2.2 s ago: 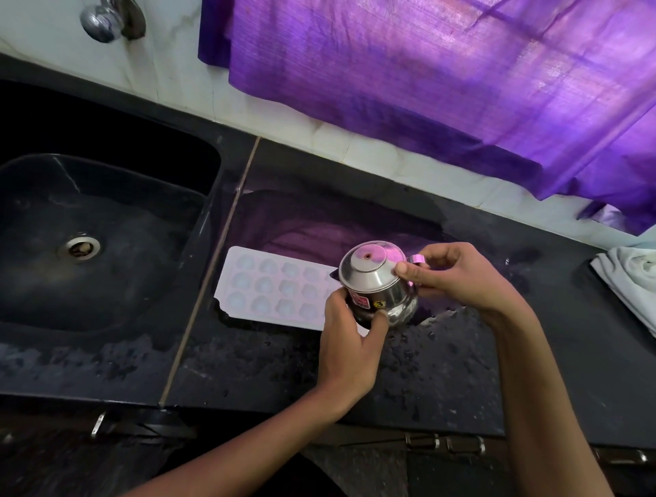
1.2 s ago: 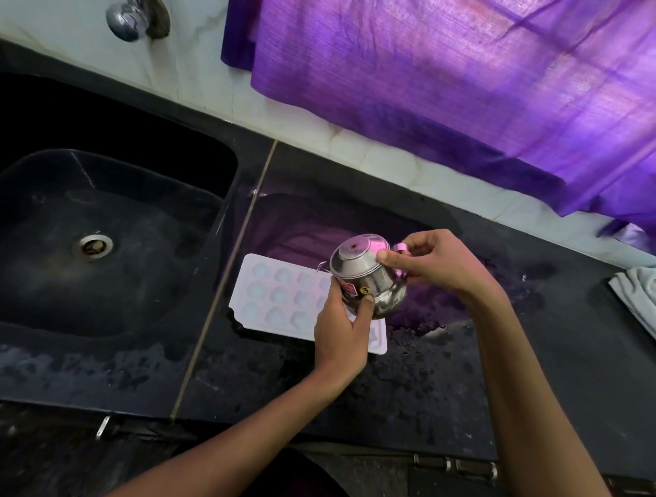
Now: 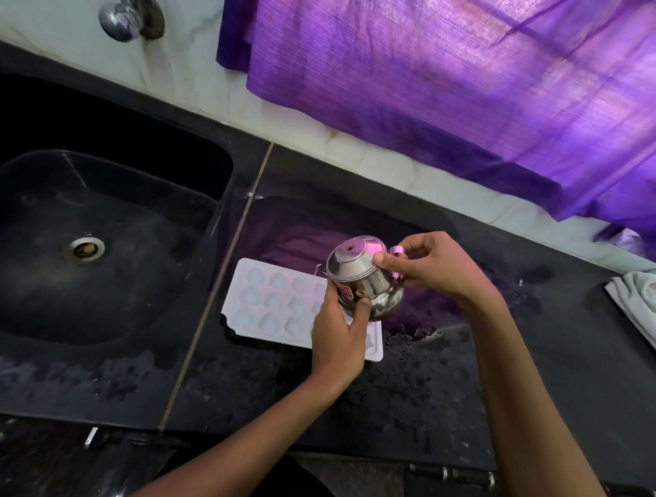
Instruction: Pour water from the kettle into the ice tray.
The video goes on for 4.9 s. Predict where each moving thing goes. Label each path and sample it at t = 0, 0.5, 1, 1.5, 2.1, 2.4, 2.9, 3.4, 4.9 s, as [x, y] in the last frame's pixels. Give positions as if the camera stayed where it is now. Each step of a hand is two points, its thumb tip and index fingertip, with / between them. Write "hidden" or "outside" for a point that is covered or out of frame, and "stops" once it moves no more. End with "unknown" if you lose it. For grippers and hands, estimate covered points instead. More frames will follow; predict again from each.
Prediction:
small steel kettle: [364, 277] [363, 275] [362, 273] [365, 292] [363, 296] [364, 295] [365, 293] [366, 291] [367, 318]
left hand: [367, 296]/[353, 272] [365, 294]/[352, 270] [364, 297]/[347, 268] [370, 315]/[357, 298] [369, 318]/[357, 306] [369, 316]/[358, 305] [371, 315]/[359, 304] [373, 314]/[355, 294] [375, 344]/[361, 333]
right hand: [372, 258]/[386, 269] [371, 257]/[385, 267] [374, 261]/[389, 273] [377, 272]/[390, 280] [370, 277]/[388, 284] [370, 276]/[389, 282] [372, 274]/[390, 281] [380, 276]/[395, 283] [377, 302]/[397, 308]

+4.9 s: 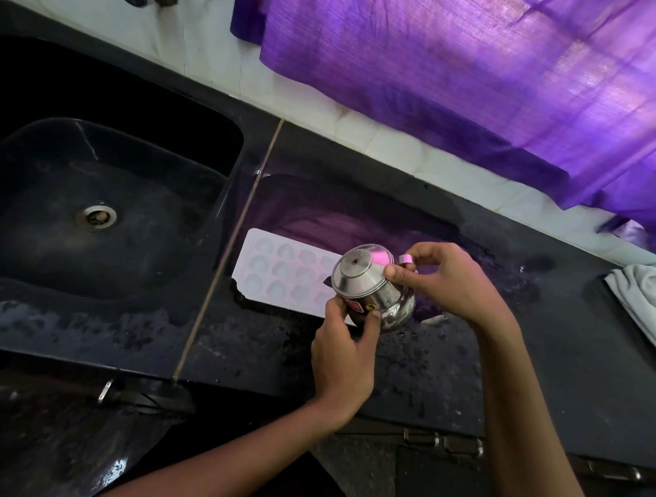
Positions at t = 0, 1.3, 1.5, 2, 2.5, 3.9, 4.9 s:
small steel kettle: [372, 285] [346, 251] [345, 245] [343, 236] [344, 235] [339, 261] [344, 259]
left hand: [378, 310]/[365, 300] [354, 267]/[337, 253] [350, 260]/[335, 251] [349, 251]/[334, 245] [351, 248]/[336, 244] [347, 278]/[330, 274] [351, 277]/[335, 270]
right hand: [382, 267]/[401, 276] [354, 227]/[367, 242] [349, 219]/[363, 232] [347, 211]/[360, 222] [346, 209]/[361, 220] [339, 235]/[359, 243] [350, 236]/[365, 244]

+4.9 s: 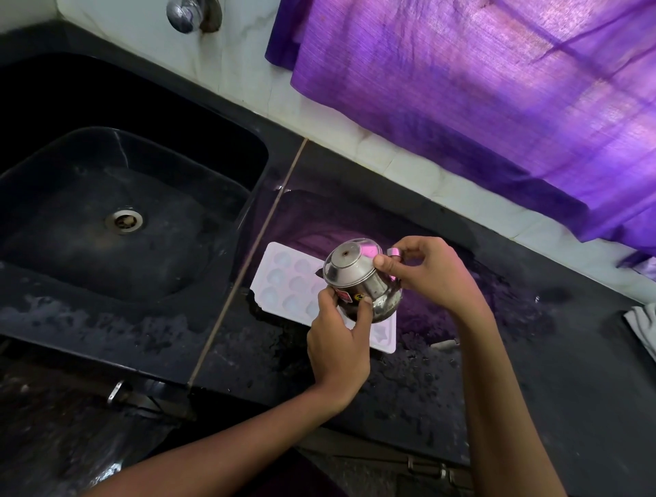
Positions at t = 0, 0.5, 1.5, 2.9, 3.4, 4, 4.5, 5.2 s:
small steel kettle: [362, 279] [361, 290] [357, 291] [337, 245] [339, 246] [342, 255] [333, 264] [336, 263]
left hand: [368, 297]/[352, 289] [368, 310]/[350, 305] [365, 311]/[346, 307] [338, 257]/[327, 255] [340, 258]/[329, 255] [344, 273]/[331, 268] [333, 277]/[322, 278] [339, 278]/[325, 276]
right hand: [371, 258]/[383, 266] [366, 270]/[379, 272] [359, 271]/[377, 275] [338, 217]/[353, 221] [339, 217]/[354, 222] [344, 231]/[358, 235] [328, 234]/[346, 236] [336, 237]/[352, 240]

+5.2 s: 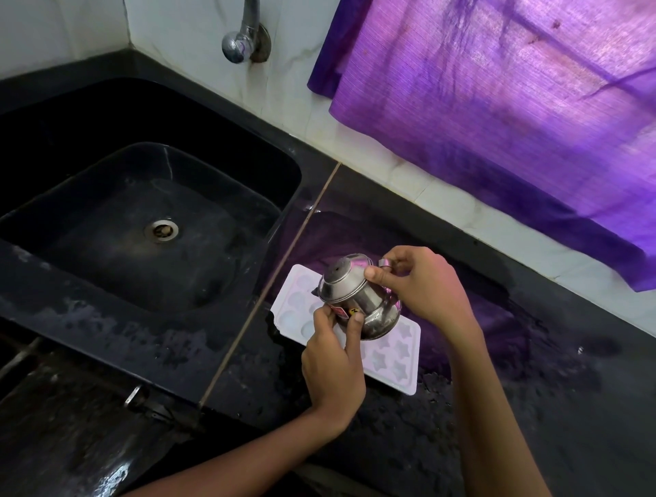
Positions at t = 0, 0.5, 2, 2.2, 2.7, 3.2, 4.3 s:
small steel kettle: [359, 294] [355, 305] [355, 311] [351, 310] [359, 281] [373, 244] [362, 195]
left hand: [361, 310]/[346, 306] [354, 325]/[338, 325] [352, 330]/[337, 336] [346, 328]/[330, 331] [348, 299]/[337, 275] [366, 239]/[359, 227] [358, 192]/[346, 186]
right hand: [361, 268]/[377, 271] [356, 284]/[376, 286] [358, 292]/[379, 296] [364, 294]/[379, 301] [390, 281]/[387, 292] [399, 241]/[394, 249] [377, 195]/[378, 200]

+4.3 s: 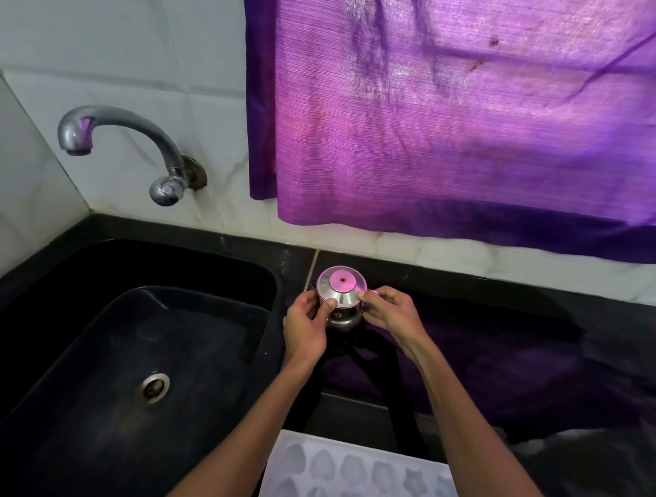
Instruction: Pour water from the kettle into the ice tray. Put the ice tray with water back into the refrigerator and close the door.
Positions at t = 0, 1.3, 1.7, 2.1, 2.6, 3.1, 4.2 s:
white ice tray: [359, 475] [366, 482] [364, 477] [364, 475] [356, 466] [300, 485] hidden
left hand: [334, 299]/[321, 291] [256, 469]/[264, 446] outside/[266, 479] outside/[268, 486] [241, 493]/[250, 475] outside unknown
right hand: [359, 293]/[362, 298] outside/[479, 485] outside outside outside outside unknown

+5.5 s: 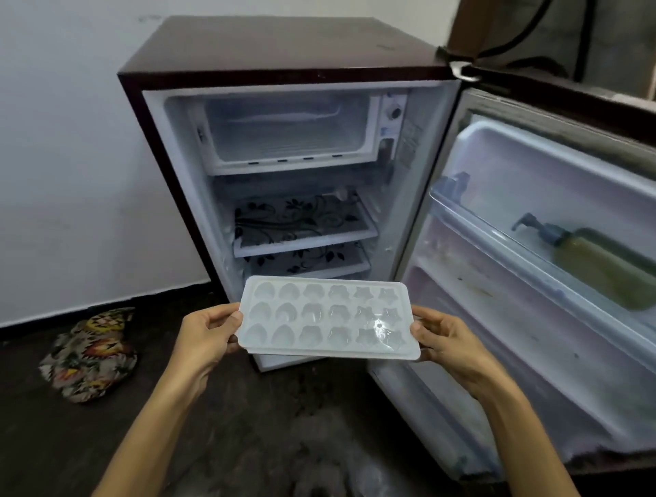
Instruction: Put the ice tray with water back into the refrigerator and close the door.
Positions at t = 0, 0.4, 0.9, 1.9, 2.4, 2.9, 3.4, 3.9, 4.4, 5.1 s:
white ice tray: [327, 317] [316, 240] [302, 164] [291, 137] stops
maroon refrigerator door: [533, 282] [533, 282] [533, 282] [533, 282] [533, 282] [533, 282] [533, 282] [533, 282] [533, 282] [531, 326]
left hand: [240, 309]/[247, 300] [242, 239]/[251, 234] [232, 171]/[238, 167] [236, 140]/[238, 138] [233, 133]/[237, 139] [252, 145]/[247, 144] [289, 282]/[256, 231] [435, 474]/[394, 388] outside outside
right hand: [409, 322]/[396, 305] [381, 234]/[368, 225] [357, 161]/[349, 157] [336, 132]/[331, 138] [339, 127]/[339, 138] [326, 144]/[332, 139] [352, 287]/[368, 243] [533, 481]/[561, 401] outside outside

